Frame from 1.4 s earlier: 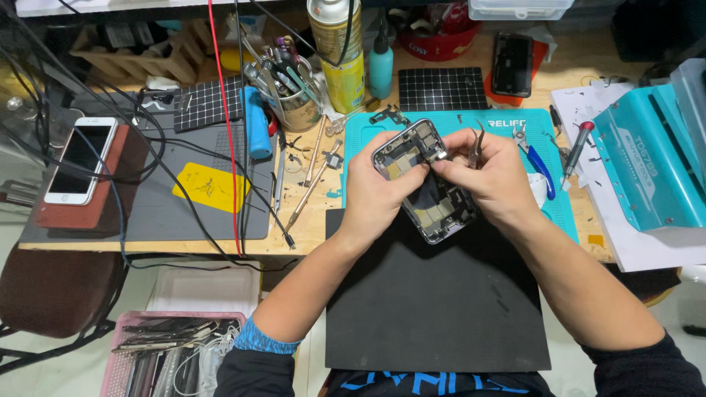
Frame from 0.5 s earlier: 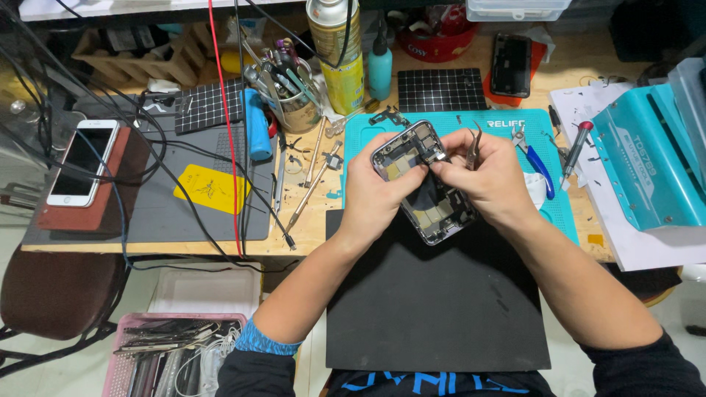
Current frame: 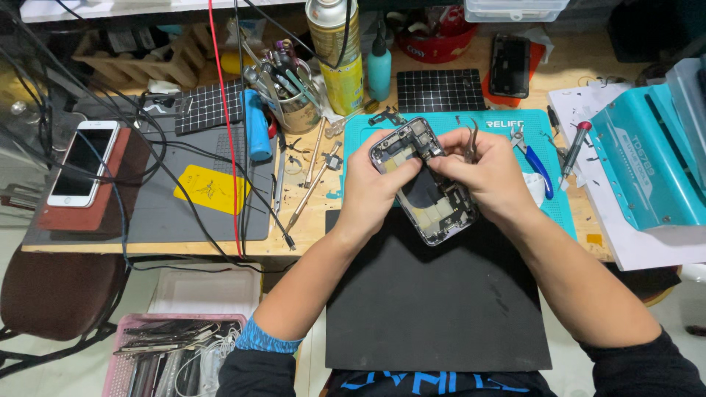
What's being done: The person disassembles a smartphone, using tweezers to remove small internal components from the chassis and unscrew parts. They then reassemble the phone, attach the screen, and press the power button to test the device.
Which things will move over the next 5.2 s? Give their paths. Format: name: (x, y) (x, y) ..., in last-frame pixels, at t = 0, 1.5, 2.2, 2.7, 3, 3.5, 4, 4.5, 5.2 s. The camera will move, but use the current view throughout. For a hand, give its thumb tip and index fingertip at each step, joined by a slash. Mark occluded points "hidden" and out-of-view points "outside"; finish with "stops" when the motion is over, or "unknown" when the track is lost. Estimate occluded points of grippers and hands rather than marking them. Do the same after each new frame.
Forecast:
opened smartphone chassis: (422, 182) (421, 183) (426, 186) (422, 186) (421, 188) (422, 190) (425, 190) (427, 190) (431, 194)
left hand: (418, 161)/(414, 141) (416, 155)/(412, 140) (407, 147)/(413, 138) (416, 155)/(411, 136) (413, 157)/(410, 138) (417, 159)/(413, 143) (414, 154)/(415, 143) stops
right hand: (435, 161)/(436, 149) (438, 147)/(432, 144) (434, 153)/(433, 142) (438, 150)/(433, 138) (441, 164)/(433, 145) (434, 159)/(431, 155) (435, 161)/(433, 153) (437, 168)/(435, 150) (449, 149)/(449, 155)

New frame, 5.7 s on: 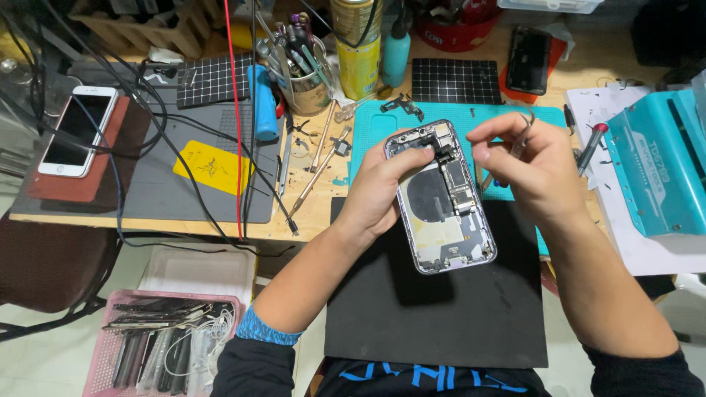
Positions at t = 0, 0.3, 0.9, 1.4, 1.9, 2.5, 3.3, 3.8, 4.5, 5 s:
opened smartphone chassis: (440, 196) (441, 201) (437, 194) (439, 196) (446, 199) (445, 196) (441, 195) (441, 193) (434, 176) (435, 178)
curved metal tweezers: (518, 141) (525, 158) (514, 161) (518, 159) (516, 158) (512, 160) (495, 171) (487, 169) (471, 149) (460, 150)
left hand: (427, 151)/(434, 139) (432, 157)/(434, 140) (437, 165)/(435, 140) (438, 162)/(439, 135) (436, 158)/(442, 140) (435, 155)/(440, 138) (445, 157)/(441, 142) (448, 161)/(448, 144) (431, 156)/(432, 138) (430, 156)/(432, 142)
right hand: (479, 152)/(476, 140) (472, 178)/(475, 152) (464, 175)/(466, 155) (471, 165)/(471, 152) (468, 163)/(468, 154) (461, 171)/(465, 151) (449, 175)/(453, 153) (447, 172)/(457, 157) (438, 160)/(444, 117) (434, 149)/(447, 127)

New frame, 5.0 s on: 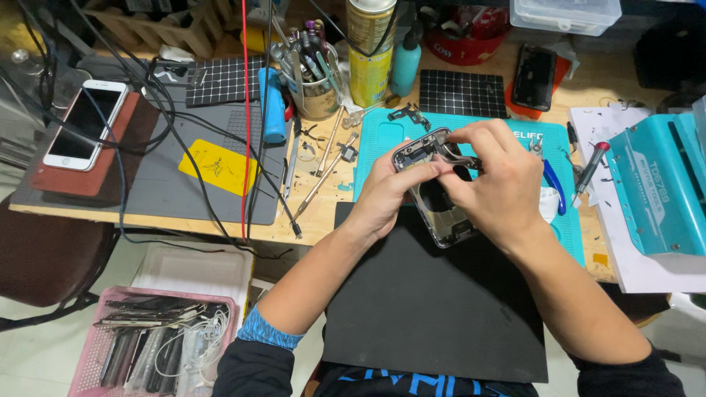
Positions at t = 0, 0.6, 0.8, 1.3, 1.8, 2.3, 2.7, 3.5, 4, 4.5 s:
opened smartphone chassis: (439, 187) (438, 191) (437, 190) (435, 193) (435, 194) (436, 195) (436, 196) (435, 190) (444, 204) (455, 204)
curved metal tweezers: (466, 161) (474, 165) (474, 165) (482, 159) (492, 164) (495, 173) (489, 169) (480, 192) (493, 195) (487, 202)
left hand: (435, 166)/(437, 152) (430, 152)/(435, 148) (430, 151)/(436, 150) (436, 156)/(437, 153) (432, 154)/(435, 149) (433, 157)/(435, 150) (437, 162)/(437, 148) (424, 144)/(434, 138) (432, 158)/(441, 155) (436, 160)/(449, 155)
right hand: (439, 159)/(453, 138) (448, 156)/(456, 148) (447, 154)/(456, 146) (448, 157)/(458, 154) (458, 170)/(456, 152) (457, 169)/(457, 155) (457, 165)/(458, 156) (474, 183)/(453, 160) (495, 190)/(464, 166) (473, 196)/(470, 168)

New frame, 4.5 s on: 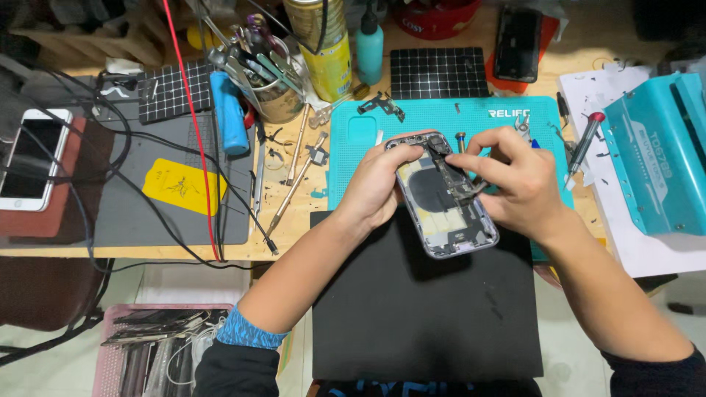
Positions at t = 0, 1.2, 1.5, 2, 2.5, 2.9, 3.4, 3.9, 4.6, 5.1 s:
opened smartphone chassis: (441, 194) (444, 207) (442, 210) (436, 200) (438, 201) (443, 199) (436, 195) (428, 183) (442, 182) (440, 178)
curved metal tweezers: (474, 191) (465, 210) (469, 208) (478, 208) (477, 214) (476, 213) (462, 206) (477, 188) (478, 192) (470, 190)
left hand: (418, 148)/(431, 141) (407, 147)/(435, 130) (404, 150)/(433, 135) (421, 153)/(426, 129) (427, 158)/(436, 147) (433, 155)/(441, 143) (424, 145)/(432, 139) (421, 146)/(428, 137) (442, 141)/(447, 134) (435, 136)/(442, 128)
right hand: (459, 184)/(453, 156) (453, 187)/(450, 164) (451, 185)/(450, 165) (459, 181)/(462, 161) (476, 186)/(456, 168) (475, 187)/(452, 165) (454, 182)/(442, 160) (459, 157)/(463, 144) (481, 169)/(462, 147) (475, 163)/(457, 142)

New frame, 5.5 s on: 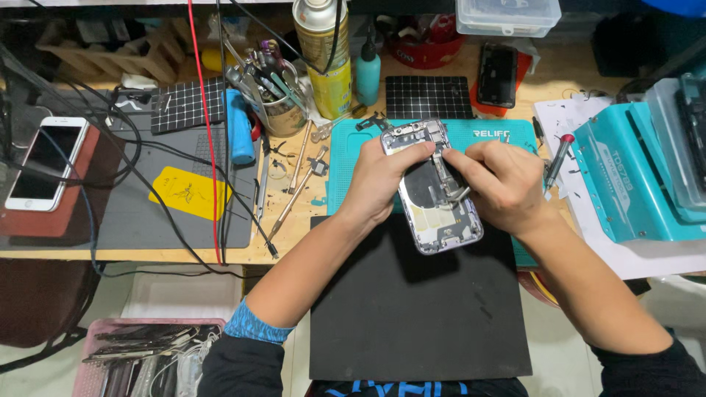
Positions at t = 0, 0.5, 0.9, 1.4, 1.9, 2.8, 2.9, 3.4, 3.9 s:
opened smartphone chassis: (431, 186) (422, 170) (425, 166) (425, 169) (424, 168) (424, 169) (423, 168) (420, 172) (420, 175)
curved metal tweezers: (460, 195) (490, 156) (491, 150) (487, 152) (489, 153) (485, 151) (484, 151) (482, 154) (482, 156)
left hand: (429, 145)/(434, 139) (432, 144)/(433, 135) (438, 157)/(438, 143) (437, 158)/(440, 143) (438, 158)/(440, 144) (436, 155)/(436, 138) (436, 152)/(437, 139) (430, 155)/(431, 141) (435, 159)/(434, 143)
right hand: (465, 171)/(448, 152) (453, 158)/(451, 150) (452, 154)/(453, 149) (448, 156)/(449, 150) (452, 156)/(450, 149) (449, 151)/(449, 150) (449, 153)/(449, 151) (448, 158)/(446, 150) (447, 158)/(447, 157)

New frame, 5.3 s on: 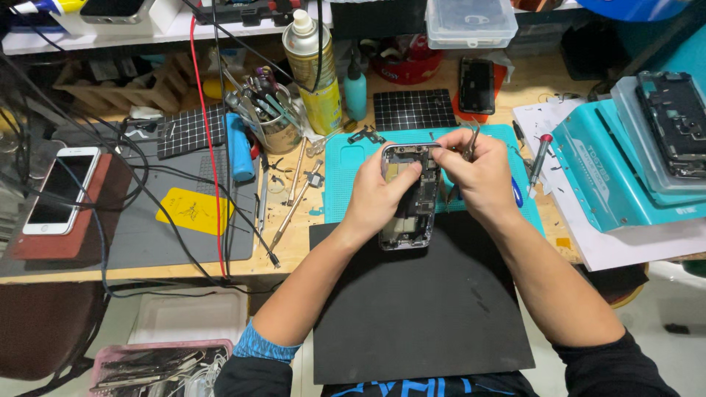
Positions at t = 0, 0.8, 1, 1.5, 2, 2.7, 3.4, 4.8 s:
opened smartphone chassis: (409, 195) (390, 174) (382, 168) (392, 171) (404, 161) (353, 139) (332, 144) (439, 118)
curved metal tweezers: (469, 149) (459, 157) (471, 149) hidden hidden (466, 132) (428, 172) (428, 179)
left hand: (419, 166)/(419, 158) (388, 196)/(377, 140) (393, 187)/(373, 132) (408, 197)/(369, 135) (421, 195)/(386, 120) (360, 152)/(360, 138) (338, 158)/(337, 141) (364, 183)/(358, 168)
right hand: (435, 153)/(437, 151) (437, 165)/(424, 173) (449, 154)/(439, 137) (417, 201)/(403, 153) (426, 197)/(409, 140) (460, 146)/(455, 125) (418, 166)/(430, 157) (443, 163)/(467, 105)

